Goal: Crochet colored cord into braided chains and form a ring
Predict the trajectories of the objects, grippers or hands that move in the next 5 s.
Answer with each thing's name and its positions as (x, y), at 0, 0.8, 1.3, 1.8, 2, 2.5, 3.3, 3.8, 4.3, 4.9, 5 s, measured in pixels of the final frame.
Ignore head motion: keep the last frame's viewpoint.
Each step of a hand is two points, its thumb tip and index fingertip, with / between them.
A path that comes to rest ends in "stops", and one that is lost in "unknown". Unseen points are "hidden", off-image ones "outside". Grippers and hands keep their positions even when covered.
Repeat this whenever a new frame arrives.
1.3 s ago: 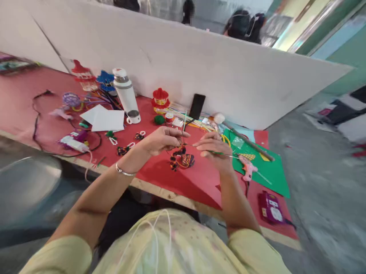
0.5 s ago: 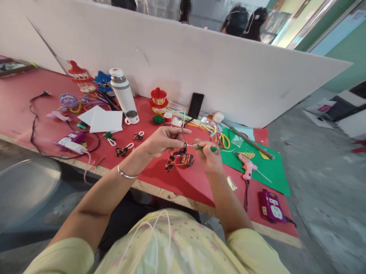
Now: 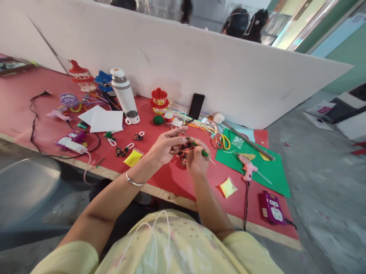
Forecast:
green-handled crochet hook: (203, 152) (214, 153) (203, 147) (213, 142) (209, 150) (214, 148) (220, 147) (215, 141) (208, 145) (218, 135) (218, 135)
black and orange crocheted cord chain: (182, 149) (176, 156) (185, 152) (176, 158) (176, 154) (180, 153) (189, 152) (195, 159) (193, 154) (183, 150) (182, 149)
left hand: (188, 140)/(189, 129) (183, 150)/(189, 142) (192, 146)/(192, 133) (185, 146)/(188, 133) (186, 144)/(184, 131) (187, 143)/(186, 131) (193, 145)/(190, 139) (196, 140)/(193, 129) (193, 135)/(187, 123) (188, 137)/(188, 125) (187, 138)/(188, 126)
right hand: (197, 146)/(193, 142) (200, 155)/(196, 152) (202, 144)/(195, 141) (199, 144)/(195, 143) (192, 149)/(189, 146) (197, 147)/(194, 144) (205, 150)/(203, 147) (204, 138)/(200, 136) (194, 142)/(193, 138) (202, 140)/(199, 133) (201, 140)/(199, 134)

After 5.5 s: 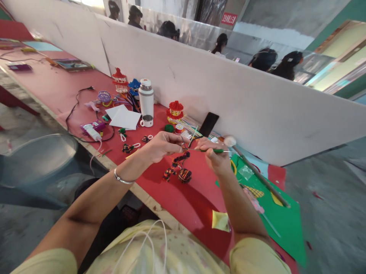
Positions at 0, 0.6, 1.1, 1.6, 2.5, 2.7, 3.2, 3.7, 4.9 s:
green-handled crochet hook: (216, 151) (212, 156) (201, 148) (200, 149) (208, 153) (203, 158) (204, 157) (203, 152) (206, 155)
black and orange crocheted cord chain: (177, 164) (176, 161) (179, 157) (177, 157) (169, 161) (177, 161) (177, 159) (174, 162) (174, 158)
left hand: (185, 151)/(190, 144) (181, 149)/(186, 139) (183, 143)/(186, 136) (183, 144)/(185, 134) (185, 152)/(188, 145) (190, 152)/(189, 141) (185, 146)/(185, 142) (184, 150)/(185, 144) (182, 151)/(181, 146)
right hand: (205, 152)/(198, 150) (195, 154)/(193, 148) (201, 143)/(191, 142) (197, 145)/(195, 142) (201, 153)/(194, 150) (189, 152)/(187, 148) (195, 151)/(192, 147) (198, 149)/(192, 148) (190, 153)/(187, 152)

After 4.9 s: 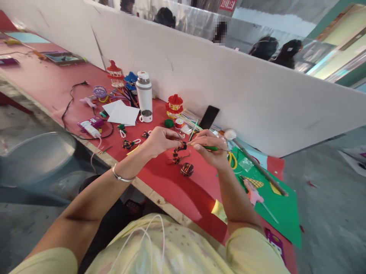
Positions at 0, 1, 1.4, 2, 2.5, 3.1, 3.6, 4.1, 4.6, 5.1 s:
green-handled crochet hook: (210, 148) (211, 153) (203, 154) (205, 154) (200, 155) (210, 153) (213, 154) (202, 156) (204, 158) (202, 160)
black and orange crocheted cord chain: (177, 152) (171, 159) (182, 157) (175, 156) (178, 155) (171, 156) (169, 157) (180, 156) (175, 155) (180, 155)
left hand: (185, 145)/(184, 140) (179, 149)/(182, 145) (186, 147)/(187, 140) (186, 143)/(186, 137) (188, 142)/(186, 132) (180, 144)/(185, 138) (175, 145)/(182, 142) (186, 143)/(188, 131) (192, 137)/(189, 128) (193, 138)/(193, 132)
right hand: (194, 146)/(191, 146) (194, 150)/(190, 150) (192, 148)/(188, 145) (192, 149)/(189, 145) (187, 147)/(186, 143) (194, 153)/(191, 147) (196, 156)/(193, 150) (186, 149)/(186, 144) (190, 148)/(190, 143) (191, 148)/(190, 143)

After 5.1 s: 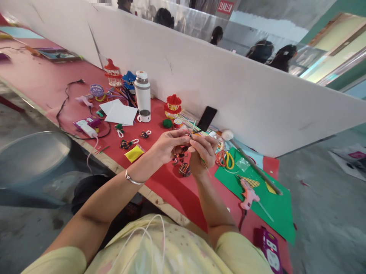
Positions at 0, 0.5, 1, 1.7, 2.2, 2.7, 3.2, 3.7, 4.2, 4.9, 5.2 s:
green-handled crochet hook: (202, 160) (215, 159) (215, 155) (214, 145) (219, 145) (220, 152) (207, 160) (208, 163) (220, 150) (212, 149) (210, 148)
black and orange crocheted cord chain: (180, 155) (172, 155) (179, 162) (182, 157) (182, 156) (181, 155) (181, 155) (183, 155) (179, 153) (186, 156) (183, 157)
left hand: (193, 138)/(193, 132) (186, 143)/(189, 134) (196, 150)/(198, 140) (195, 143)/(196, 133) (195, 143)/(196, 137) (192, 142)/(192, 137) (190, 138)/(188, 133) (191, 141)/(191, 131) (189, 147)/(192, 139) (193, 151)/(198, 141) (195, 150)/(195, 138)
right hand: (190, 148)/(190, 143) (195, 156)/(194, 148) (207, 152)/(198, 149) (214, 144)/(205, 142) (214, 146)/(205, 145) (204, 150)/(200, 149) (193, 152)/(191, 147) (190, 152)/(190, 148) (204, 146)/(198, 148) (206, 145)/(196, 144) (209, 145)/(199, 143)

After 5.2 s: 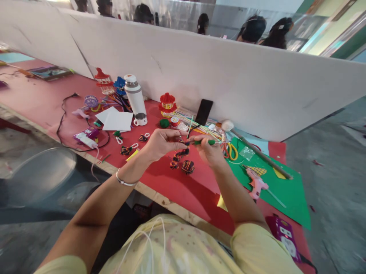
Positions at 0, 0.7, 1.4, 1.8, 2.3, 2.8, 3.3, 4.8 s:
green-handled crochet hook: (206, 142) (206, 144) (207, 148) (197, 149) (202, 142) (206, 145) (216, 150) (221, 146)
left hand: (189, 148)/(188, 134) (184, 139)/(189, 131) (188, 138)/(186, 126) (184, 129)/(177, 114) (184, 134)/(180, 118) (180, 138)/(183, 127) (182, 141)/(186, 130) (181, 147)/(189, 137)
right hand: (204, 140)/(194, 139) (196, 140)/(192, 138) (194, 142)/(191, 138) (187, 141)/(187, 136) (189, 136)/(187, 135) (197, 143)/(193, 138) (198, 150)/(196, 143) (206, 151)/(201, 146)

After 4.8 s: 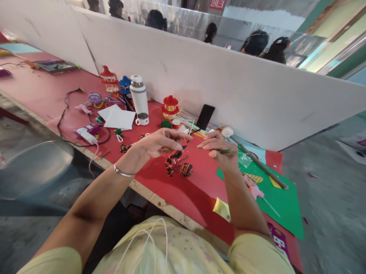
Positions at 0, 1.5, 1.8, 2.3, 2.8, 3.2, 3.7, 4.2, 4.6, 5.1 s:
green-handled crochet hook: (222, 151) (217, 148) (217, 147) (207, 159) (205, 161) (201, 160) (211, 145) (201, 157) (209, 155) (215, 155)
black and orange crocheted cord chain: (173, 160) (182, 157) (181, 157) (181, 155) (182, 157) (179, 153) (178, 158) (178, 154) (182, 153) (176, 155)
left hand: (183, 149)/(191, 140) (189, 148)/(193, 135) (187, 145)/(191, 138) (191, 141)/(189, 130) (187, 140)/(189, 132) (188, 140)/(188, 129) (188, 149)/(191, 141) (191, 136)/(189, 129) (190, 141)/(190, 132) (184, 145)/(186, 141)
right hand: (207, 154)/(203, 149) (209, 144)/(204, 144) (204, 144)/(200, 146) (194, 152)/(192, 148) (191, 155)/(191, 149) (189, 154)/(188, 147) (206, 146)/(196, 147) (190, 149)/(189, 143) (195, 152)/(193, 145) (198, 156)/(196, 149)

